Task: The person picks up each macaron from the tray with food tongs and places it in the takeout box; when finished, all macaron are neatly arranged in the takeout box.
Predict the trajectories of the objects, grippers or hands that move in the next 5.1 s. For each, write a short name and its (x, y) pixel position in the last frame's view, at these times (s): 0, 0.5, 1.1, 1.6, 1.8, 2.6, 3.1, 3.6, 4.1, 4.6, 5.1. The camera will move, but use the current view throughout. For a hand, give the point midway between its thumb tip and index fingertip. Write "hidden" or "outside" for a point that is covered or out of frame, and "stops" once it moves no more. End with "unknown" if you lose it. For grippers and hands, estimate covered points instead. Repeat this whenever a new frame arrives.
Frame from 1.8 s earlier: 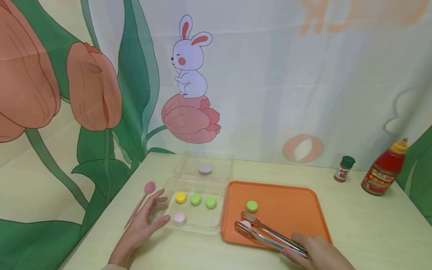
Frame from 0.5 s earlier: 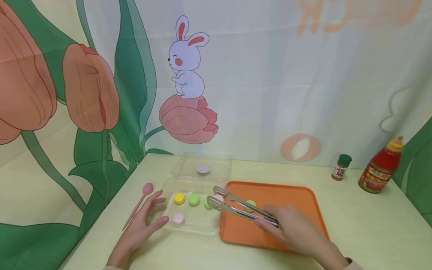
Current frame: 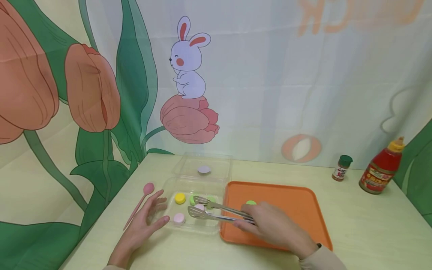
metal food tongs: (222, 211) (215, 216) (210, 215) (210, 211) (214, 205) (261, 191) (277, 203) (281, 216) (278, 215) (277, 213) (266, 206)
pink macaron: (199, 208) (194, 215) (190, 216) stops
green macaron: (251, 204) (251, 204) (251, 204) (251, 204) (251, 204) (251, 204) (251, 204) (251, 204) (252, 205) (251, 202) (236, 194)
right hand: (238, 216) (228, 217) (223, 218) (223, 213) (230, 209) (265, 196) (281, 208) (284, 221) (281, 220) (280, 219) (271, 213)

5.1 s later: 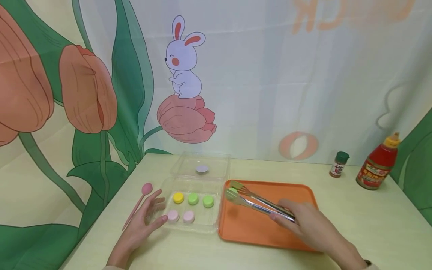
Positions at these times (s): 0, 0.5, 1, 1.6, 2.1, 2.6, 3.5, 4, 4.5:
metal food tongs: (263, 204) (237, 211) (228, 213) (225, 212) (226, 212) (234, 193) (323, 166) (363, 188) (366, 208)
green macaron: (233, 192) (208, 205) (202, 214) (202, 216) stops
right hand: (268, 211) (248, 214) (238, 214) (231, 213) (234, 213) (243, 197) (321, 175) (358, 192) (358, 210)

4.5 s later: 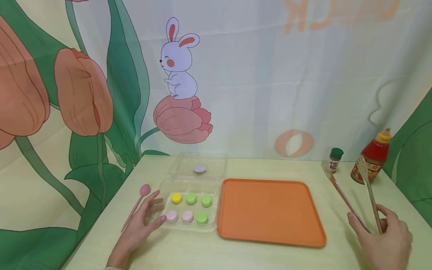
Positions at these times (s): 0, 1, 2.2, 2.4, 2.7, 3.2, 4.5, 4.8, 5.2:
metal food tongs: (360, 202) (344, 210) (345, 216) stops
left hand: (168, 197) (168, 197) (167, 178) (168, 174) (171, 173) (172, 172) (173, 176) (170, 175) (165, 173)
right hand: (352, 204) (341, 216) (283, 171) (258, 169) (236, 170) (225, 177) (222, 176) stops

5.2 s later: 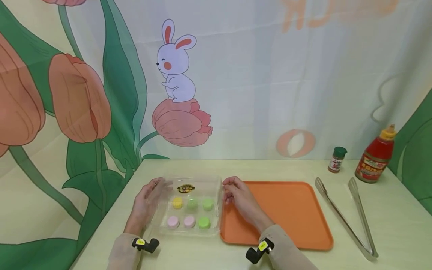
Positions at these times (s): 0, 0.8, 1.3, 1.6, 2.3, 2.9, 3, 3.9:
left hand: (166, 178) (169, 178) (167, 181) (160, 189) (156, 208) stops
right hand: (223, 181) (220, 192) (218, 203) (218, 204) (218, 204) (218, 206) stops

